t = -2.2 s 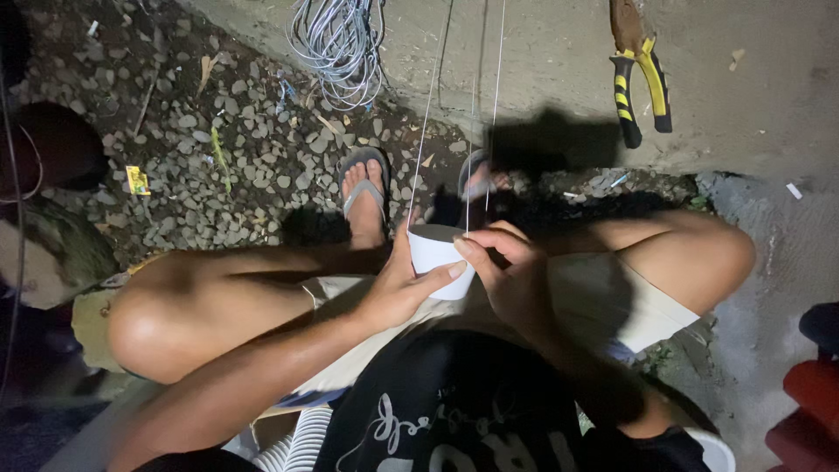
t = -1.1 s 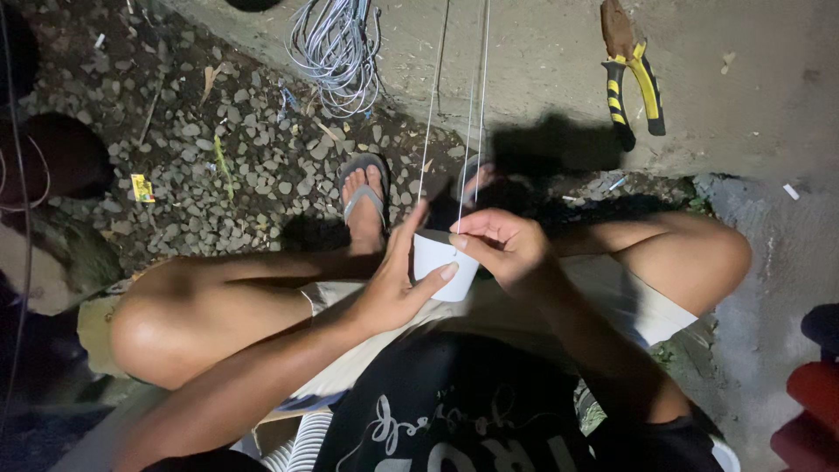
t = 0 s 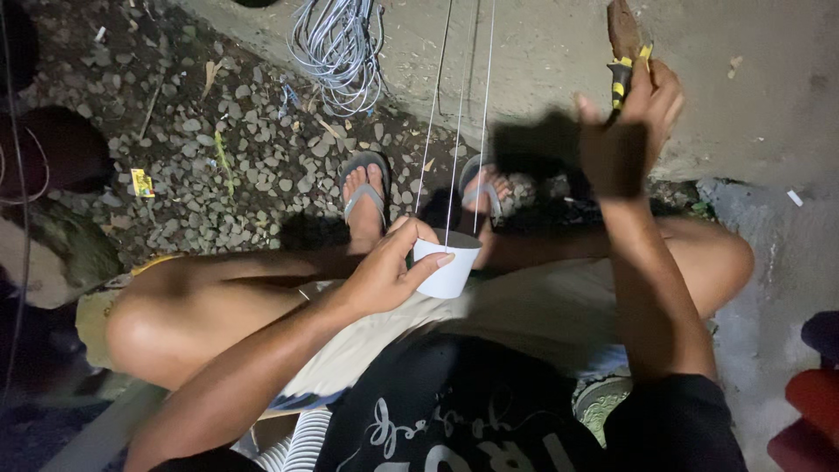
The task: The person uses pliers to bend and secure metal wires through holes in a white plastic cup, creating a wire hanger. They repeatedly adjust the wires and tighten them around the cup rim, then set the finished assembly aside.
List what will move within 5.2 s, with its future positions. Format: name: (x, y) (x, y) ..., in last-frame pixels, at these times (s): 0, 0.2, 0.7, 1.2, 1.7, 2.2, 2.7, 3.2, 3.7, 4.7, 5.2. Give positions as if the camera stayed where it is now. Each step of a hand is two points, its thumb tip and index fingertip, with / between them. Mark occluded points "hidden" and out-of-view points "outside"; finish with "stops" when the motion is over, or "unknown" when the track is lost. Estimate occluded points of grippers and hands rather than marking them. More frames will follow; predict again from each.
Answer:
yellow and black pliers: (631, 64) (636, 65) (602, 149) (503, 228) (501, 233) stops
left hand: (445, 261)/(433, 245) (444, 261)/(437, 245) (443, 260)/(433, 245) (440, 265)/(436, 256) (441, 268)/(435, 257) (441, 268)/(437, 256) (440, 268)/(440, 254) (441, 268)/(439, 253) (442, 272)/(441, 259) stops
right hand: (579, 102)/(642, 61) (610, 101)/(660, 59) (589, 171)/(607, 138) (518, 254)/(524, 257) (516, 257)/(518, 244) (519, 262)/(519, 244) (521, 270)/(517, 247) (531, 268)/(518, 259) (539, 250)/(512, 222) (538, 249)/(508, 225) (545, 252)/(513, 230)

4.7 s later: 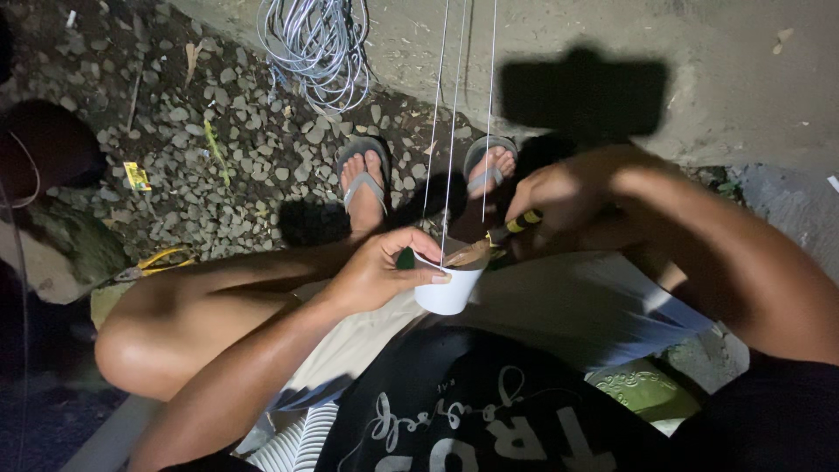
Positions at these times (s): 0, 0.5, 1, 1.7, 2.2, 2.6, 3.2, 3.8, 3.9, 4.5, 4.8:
yellow and black pliers: (502, 236) (504, 239) (501, 238) (504, 237) (500, 238) (503, 243) (505, 255) (503, 251) (504, 251) (510, 240) (510, 241)
left hand: (441, 282)/(440, 261) (441, 282)/(439, 262) (441, 279)/(441, 256) (440, 273)/(440, 253) (442, 277)/(442, 255) (442, 276)/(442, 254) (444, 267)/(447, 258) (447, 258)/(445, 257) (448, 259)/(447, 253) (448, 270)/(449, 246) (446, 270)/(449, 248)
right hand: (541, 249)/(510, 221) (549, 252)/(516, 226) (535, 257)/(500, 229) (539, 252)/(515, 224) (540, 248)/(513, 228) (539, 264)/(522, 258) (533, 297)/(516, 259) (523, 275)/(502, 253) (519, 281)/(504, 245) (542, 258)/(521, 241) (549, 262)/(511, 247)

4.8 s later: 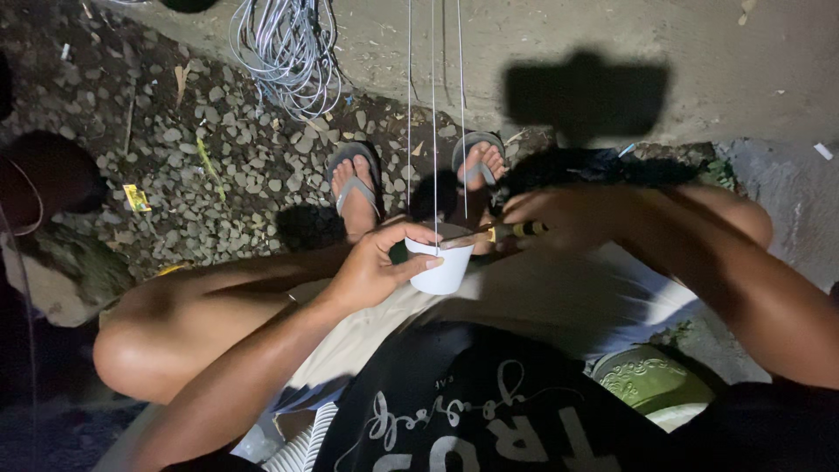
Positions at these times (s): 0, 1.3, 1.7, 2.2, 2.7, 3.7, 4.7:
right hand: (538, 250)/(500, 239) (544, 247)/(547, 243) (546, 241)/(512, 225) (553, 248)/(505, 228) (555, 252)/(505, 225) (547, 246)/(504, 226) (546, 250)/(515, 237)

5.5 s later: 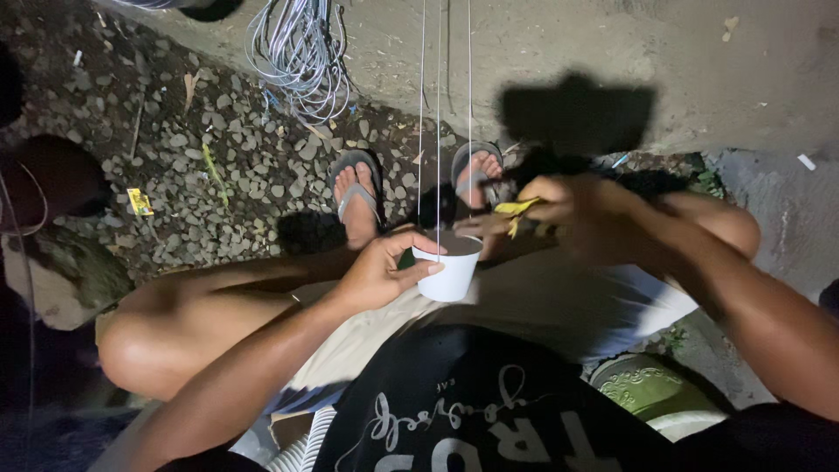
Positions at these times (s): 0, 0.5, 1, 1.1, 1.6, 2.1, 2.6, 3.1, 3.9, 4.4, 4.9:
white plastic cup: (447, 267) (449, 268) (448, 268) (448, 267) (447, 266) (442, 265) (433, 260) (432, 256) (438, 249) (440, 247) (432, 243)
yellow and black pliers: (515, 216) (621, 10) outside (628, 0) (624, 3) (625, 4) (573, 129) (514, 189) (550, 138) (486, 188) (545, 157)
three-strand metal wire hanger: (439, 128) (437, 126) (437, 125) (437, 125) (437, 124) (440, 123) (436, 121) (430, 118) (432, 108) (437, 105) (439, 101)
left hand: (438, 269)/(442, 257) (438, 266)/(441, 257) (439, 275)/(441, 259) (437, 272)/(441, 257) (436, 270)/(440, 256) (434, 264)/(440, 255) (429, 260)/(429, 251) (426, 253)/(422, 241) (413, 239)/(417, 229) (407, 235)/(412, 224) (389, 222)/(400, 213)
right hand: (568, 228)/(534, 197) (608, 44)/(614, 16) (621, 27)/outside (621, 30)/outside (620, 30)/(631, 4) (617, 30)/outside (564, 160)/(574, 150) (501, 211)/(516, 202) (536, 158)/(543, 152) (469, 205)/(462, 207) (515, 172)/(533, 162)

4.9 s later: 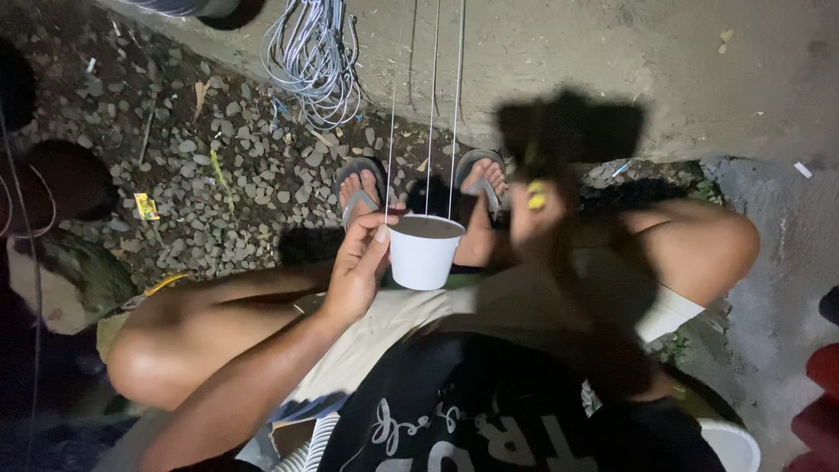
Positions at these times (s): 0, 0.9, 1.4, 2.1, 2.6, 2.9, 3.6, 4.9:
white plastic cup: (425, 252) (429, 257) (439, 252) (437, 264) (426, 265) stops
yellow and black pliers: (535, 168) (597, 53) stops
three-strand metal wire hanger: (431, 114) (437, 114) (463, 124) (456, 138) (441, 142) stops
left hand: (382, 231)/(393, 221) (386, 227)/(397, 229) (391, 218)/(410, 217) (427, 273)/(430, 256) (422, 258)/(416, 252) (419, 256)/(416, 251) (419, 251)/(416, 246) (427, 255)/(426, 248)
right hand: (507, 183)/(523, 173) (455, 197)/(451, 195) (479, 190)/(474, 194) (458, 211)/(454, 211) (444, 242)/(445, 233) (443, 249)/(446, 241) stops

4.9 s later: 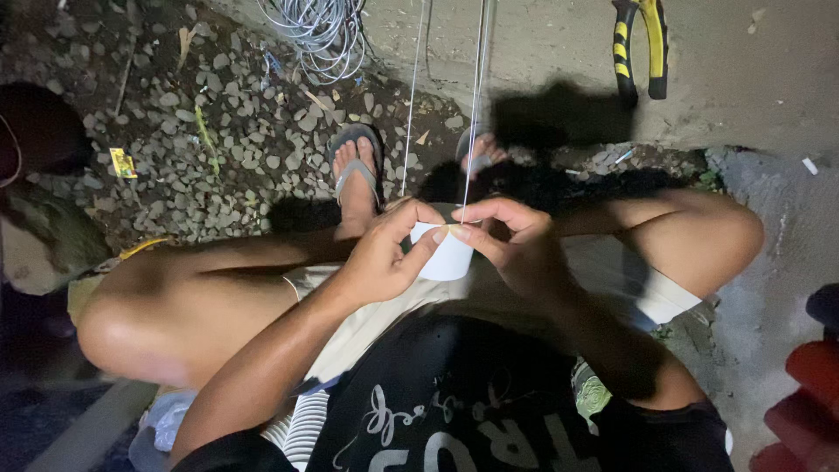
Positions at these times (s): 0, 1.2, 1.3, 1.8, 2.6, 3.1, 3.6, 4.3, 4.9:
white plastic cup: (443, 245) (436, 249) (435, 250) (432, 248) (433, 260) (436, 258) (436, 256) (430, 250) (427, 242)
yellow and black pliers: (638, 18) (671, 40) (675, 74) (508, 227) (494, 226) (496, 229) (496, 230) (494, 221) (490, 222)
three-strand metal wire hanger: (473, 111) (459, 108) (456, 110) (454, 110) (458, 118) (460, 117) (464, 115) (456, 116) (455, 116)
left hand: (441, 233)/(440, 226) (441, 251)/(442, 237) (440, 253)/(438, 238) (435, 249)/(432, 234) (435, 265)/(424, 243) (441, 251)/(440, 241) (442, 246)/(442, 238) (436, 254)/(419, 239) (432, 249)/(418, 227)
right hand: (461, 234)/(461, 218) (669, 67)/(668, 60) (662, 114)/(659, 104) (532, 247)/(513, 226) (499, 229)/(495, 217) (504, 239)/(499, 220) (504, 249)/(504, 223) (529, 237)/(487, 211) (533, 231)/(489, 208)

